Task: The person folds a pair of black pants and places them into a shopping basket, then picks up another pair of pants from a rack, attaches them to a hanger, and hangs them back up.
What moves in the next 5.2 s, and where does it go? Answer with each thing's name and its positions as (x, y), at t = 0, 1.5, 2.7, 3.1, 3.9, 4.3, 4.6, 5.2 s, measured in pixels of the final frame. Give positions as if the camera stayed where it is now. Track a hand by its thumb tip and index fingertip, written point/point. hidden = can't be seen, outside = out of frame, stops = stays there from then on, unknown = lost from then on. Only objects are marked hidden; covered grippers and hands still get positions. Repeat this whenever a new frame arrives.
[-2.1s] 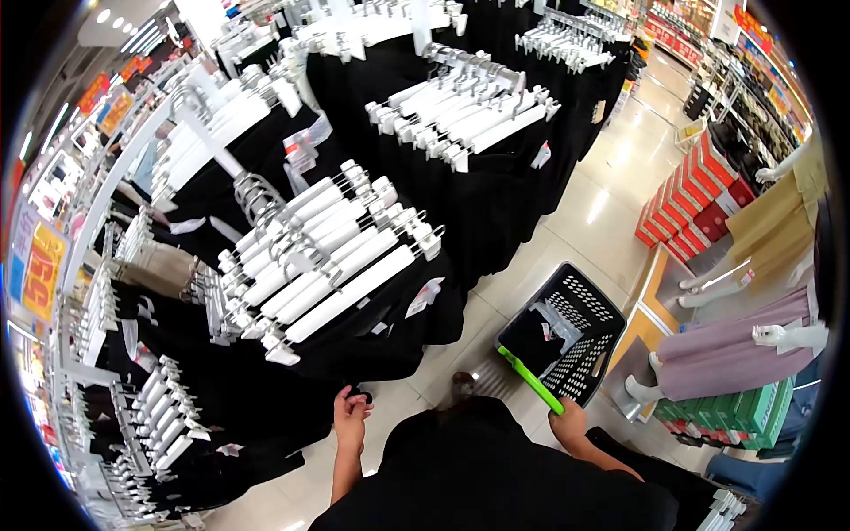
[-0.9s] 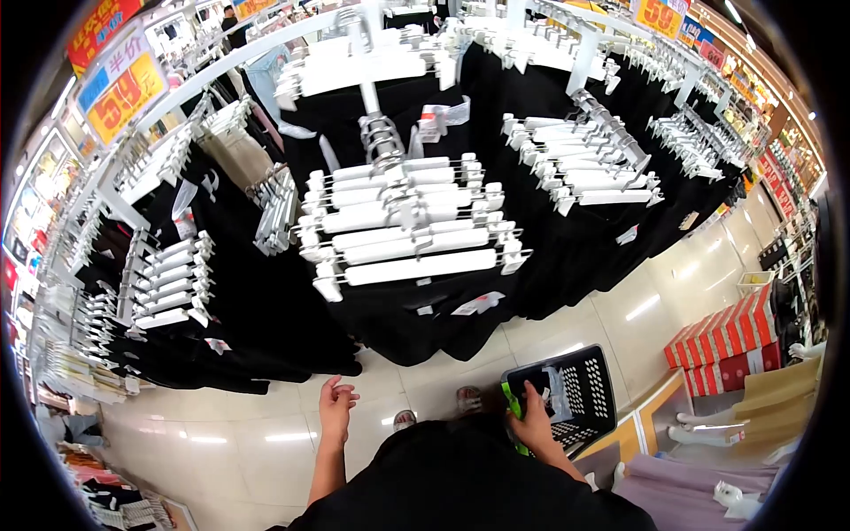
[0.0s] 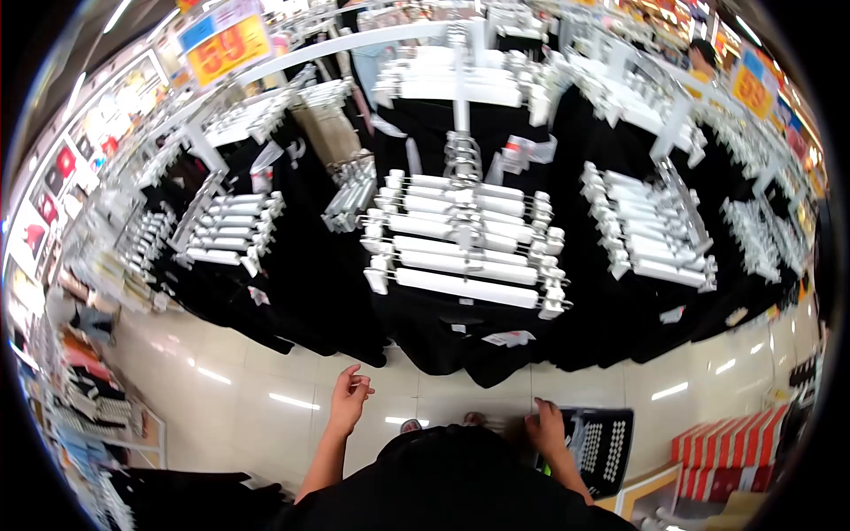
black pants on white clip hanger: (461, 319) (439, 330) (414, 363) (413, 364) (405, 357) (365, 393) (347, 412) (304, 445)
left hand: (365, 382)/(359, 366) (357, 301)/(351, 276) (325, 336)/(332, 324) (324, 336)/(332, 324) (320, 334)/(324, 322) (303, 379)/(307, 370) (291, 405)/(299, 397) (250, 434)/(246, 416)
right hand: (528, 419)/(537, 400) (514, 358)/(520, 345) (503, 378)/(505, 358) (501, 372)/(503, 352) (491, 362)/(489, 356) (430, 394)/(427, 384) (403, 409)/(408, 406) (368, 474)/(346, 470)

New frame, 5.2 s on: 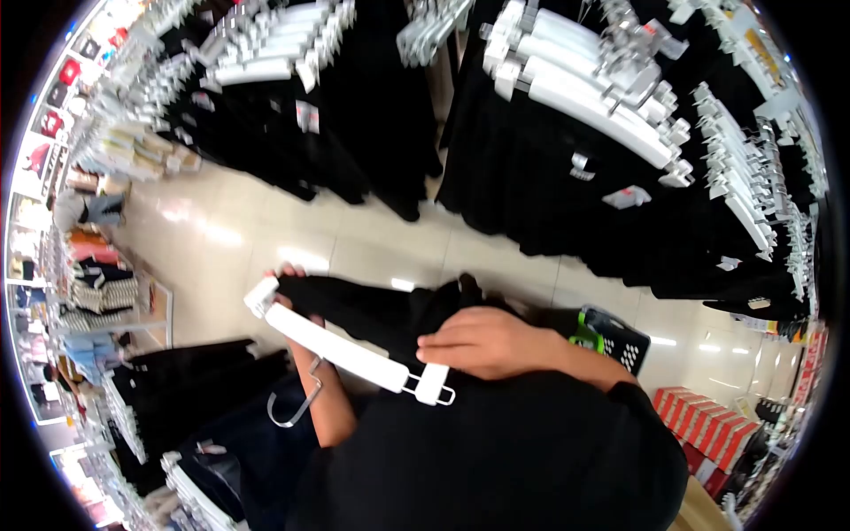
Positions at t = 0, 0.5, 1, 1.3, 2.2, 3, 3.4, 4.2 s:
black pants on white clip hanger: (365, 312) (365, 320) (372, 306) (408, 291) (453, 245) (437, 259) stops
left hand: (281, 297)/(275, 273) (271, 307)/(265, 288) (279, 303)/(279, 286) (304, 265)/(306, 252) (358, 218)/(368, 210) (348, 244)/(347, 229) (350, 249)/(346, 233) (348, 251)/(345, 233)
right hand: (452, 356)/(428, 350) (447, 373)/(430, 367) (455, 350)/(437, 338) (466, 327)/(455, 300) (557, 243)/(550, 228) (540, 230)/(526, 225) (539, 233)/(525, 229) (538, 240)/(524, 234)

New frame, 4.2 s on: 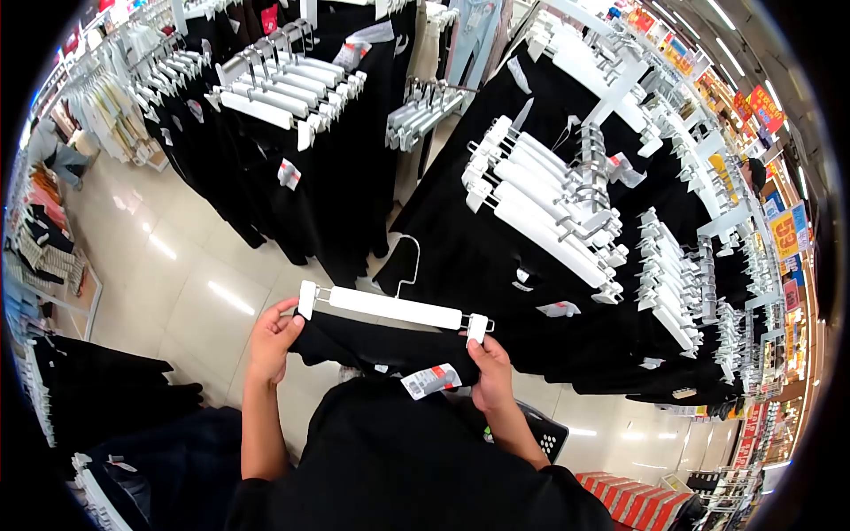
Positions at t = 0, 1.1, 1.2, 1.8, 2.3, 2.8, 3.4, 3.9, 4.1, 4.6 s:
black pants on white clip hanger: (385, 345) (398, 341) (400, 341) (404, 337) (399, 335) stops
left hand: (301, 318)/(299, 299) (315, 305)/(317, 289) (318, 305)/(320, 289) (322, 304)/(324, 288) (318, 306)/(320, 290) (318, 306)/(320, 290) (316, 307)/(318, 291) (322, 314)/(320, 292) stops
right hand: (475, 340)/(462, 333) (484, 349)/(479, 332) (485, 350)/(480, 333) (487, 344)/(482, 330) stops

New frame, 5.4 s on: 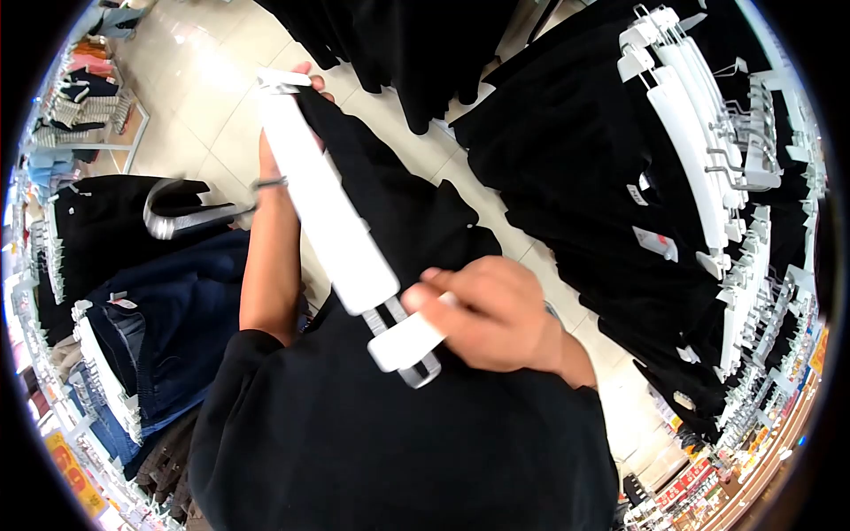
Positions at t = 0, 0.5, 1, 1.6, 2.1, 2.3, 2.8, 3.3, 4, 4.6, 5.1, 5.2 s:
black pants on white clip hanger: (385, 206) (322, 204) (319, 175) (398, 159) (408, 161) (418, 163) (506, 177) (617, 193) (614, 189) (596, 181) (622, 179) (621, 180)
left hand: (284, 93)/(311, 70) (212, 86)/(224, 75) (225, 72)/(244, 51) (298, 92)/(313, 90) (308, 92)/(325, 93) (321, 86)/(340, 83) (409, 67)/(440, 41) (586, 80)/(592, 53) (597, 96)/(598, 87) (514, 123)/(522, 117) (463, 131)/(475, 130) (463, 139)/(474, 137)
right hand: (432, 308)/(422, 291) (368, 347)/(350, 324) (378, 311)/(370, 240) (516, 179)/(498, 173) (527, 190)/(510, 178) (533, 199)/(520, 185) (611, 263)/(610, 237) (696, 287)/(691, 261) (686, 277)/(679, 260) (666, 272)/(663, 255) stops

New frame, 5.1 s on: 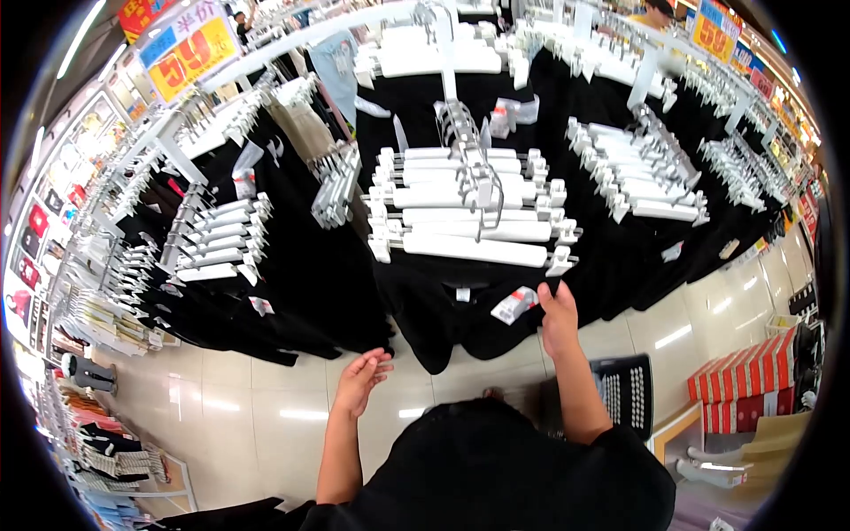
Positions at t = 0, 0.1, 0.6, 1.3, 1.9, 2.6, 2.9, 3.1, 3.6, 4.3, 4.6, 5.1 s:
black shopping basket with green handle: (615, 396) (615, 396) (615, 396) (615, 396) (615, 396) (610, 401) (608, 399) (606, 401) (616, 396) (662, 369) (674, 359) (681, 358)
left hand: (376, 360)/(383, 351) (380, 364)/(387, 354) (415, 379)/(420, 372) (434, 381)/(437, 375) (439, 359)/(443, 355) (451, 333)/(456, 331) (442, 337)/(446, 337) (429, 350)/(435, 348) (421, 369)/(428, 369) (545, 361)/(546, 360) (600, 344)/(599, 345) (607, 343)/(606, 343)
right hand: (543, 287)/(537, 277) (544, 287)/(538, 275) (545, 302)/(541, 295) (559, 313)/(555, 295) (572, 309)/(568, 295) (573, 416)/(598, 394) (581, 429)/(588, 426) (586, 427)/(593, 421) (627, 420)/(635, 411) (680, 391)/(683, 390) (690, 382)/(694, 381) (692, 378)/(696, 376)

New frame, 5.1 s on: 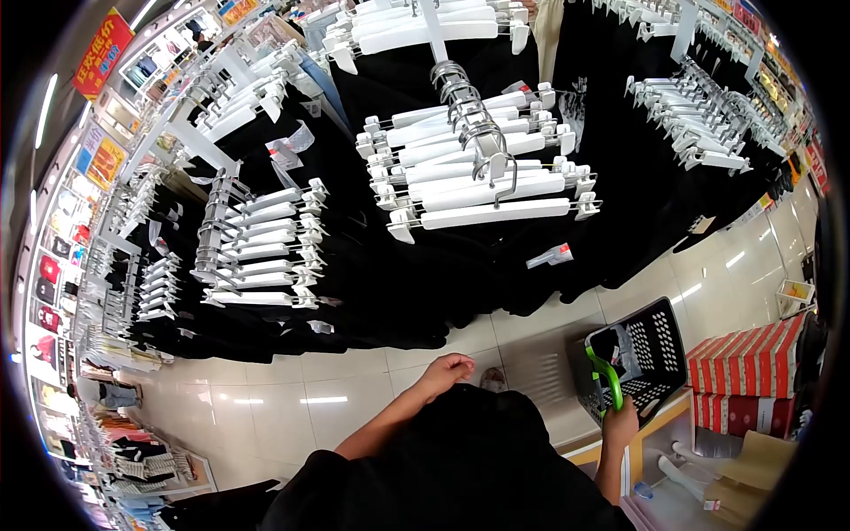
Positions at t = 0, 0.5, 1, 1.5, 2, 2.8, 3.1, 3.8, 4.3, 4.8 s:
black shopping basket with green handle: (631, 364) (647, 361) (661, 374) (661, 380) (643, 363) (610, 365) (619, 360) (651, 354) (688, 327) (688, 327)
black pants on white clip hanger: (498, 252) (498, 252) (498, 252) (498, 252) (498, 252) (498, 252) (498, 252) (498, 252) (498, 252) (507, 267)
left hand: (469, 365)/(474, 364) (478, 365)/(483, 364) (497, 365)/(499, 366) (510, 366)/(512, 366) (466, 367)/(470, 365) (435, 363)/(440, 362) (446, 362)/(451, 362) (439, 317)/(445, 314) (399, 232)/(384, 220) (424, 287)/(412, 274)
right hand: (616, 408)/(622, 406) (618, 406)/(623, 405) (616, 410)/(623, 406) (616, 411)/(624, 407) (613, 406)/(623, 397) (606, 398)/(612, 397) (606, 401)/(613, 401) (625, 390)/(638, 371) (607, 294)/(617, 253) (577, 251)/(593, 204)

